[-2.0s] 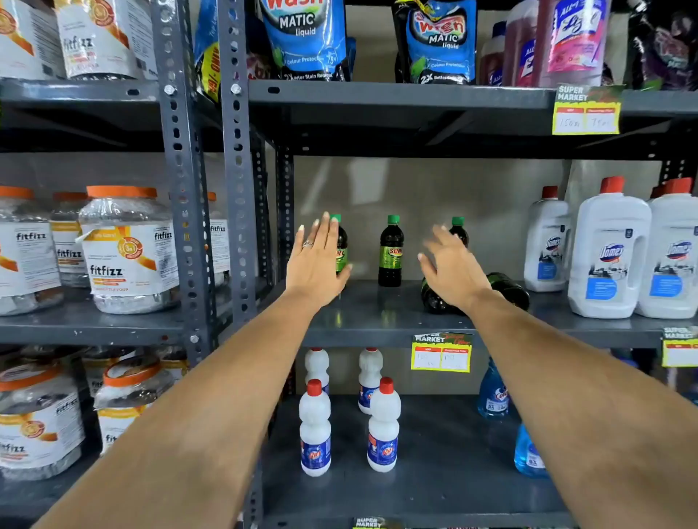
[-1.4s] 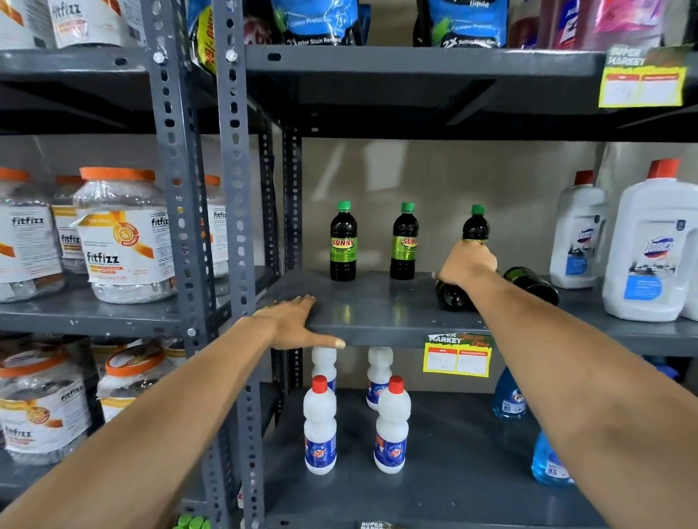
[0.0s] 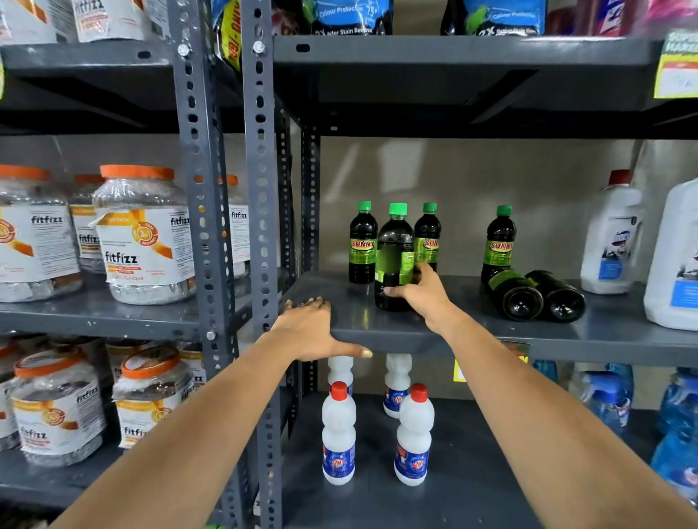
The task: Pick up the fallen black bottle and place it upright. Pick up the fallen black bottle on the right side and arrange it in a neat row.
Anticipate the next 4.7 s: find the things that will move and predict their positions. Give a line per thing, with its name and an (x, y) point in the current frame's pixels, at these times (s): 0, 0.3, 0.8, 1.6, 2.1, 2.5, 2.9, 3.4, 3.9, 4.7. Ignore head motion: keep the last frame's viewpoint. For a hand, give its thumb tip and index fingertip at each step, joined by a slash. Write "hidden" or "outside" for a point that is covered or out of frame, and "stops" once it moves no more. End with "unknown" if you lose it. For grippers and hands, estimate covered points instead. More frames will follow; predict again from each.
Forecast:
black Sunny bottle with green cap: (395, 260) (390, 260) (385, 260) (358, 257) stops
black Sunny bottle with green cap: (513, 293) (513, 293) (513, 293) (513, 293) (513, 293) (517, 296) (492, 280) (454, 259) (453, 259) (446, 258)
left hand: (368, 354)/(326, 306) (369, 354)/(327, 305) (369, 353)/(327, 304) (369, 354)/(327, 307) (396, 354)/(365, 318) (442, 356)/(402, 301) (440, 361)/(402, 304) (438, 358)/(401, 300) stops
right hand: (386, 293)/(401, 270) (380, 297)/(400, 270) (379, 296)/(395, 270) (350, 293)/(369, 270) (435, 251)/(442, 260) (497, 276)/(522, 271) (477, 271)/(498, 277) (437, 283)/(449, 269) (442, 294)/(450, 270) (434, 290)/(450, 270)

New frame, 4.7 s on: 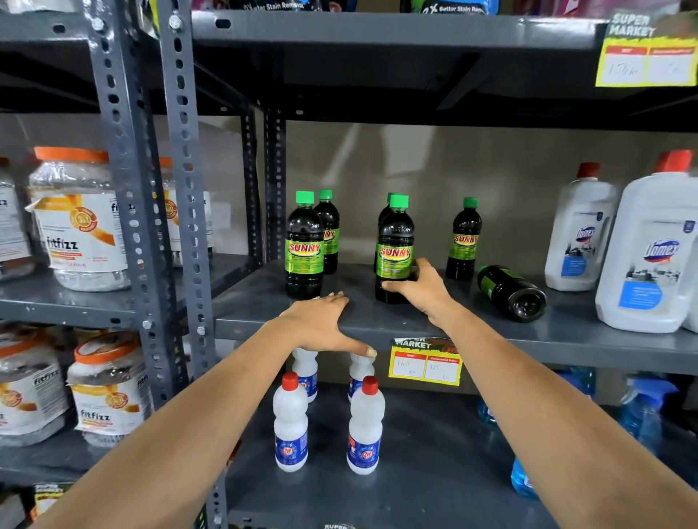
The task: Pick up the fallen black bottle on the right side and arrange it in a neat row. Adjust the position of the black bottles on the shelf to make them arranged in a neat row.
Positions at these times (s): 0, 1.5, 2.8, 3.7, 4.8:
black Sunny bottle with green cap: (510, 292) (499, 258) (490, 257) (499, 262) (506, 264)
left hand: (371, 352)/(349, 293) (470, 368)/(450, 306) (483, 336)/(449, 308) (422, 298)/(390, 277) (328, 311)/(297, 308)
right hand: (383, 283)/(404, 264) (483, 273)/(512, 266) (472, 287)/(497, 265) (481, 290)/(508, 271) (435, 271)/(434, 264)

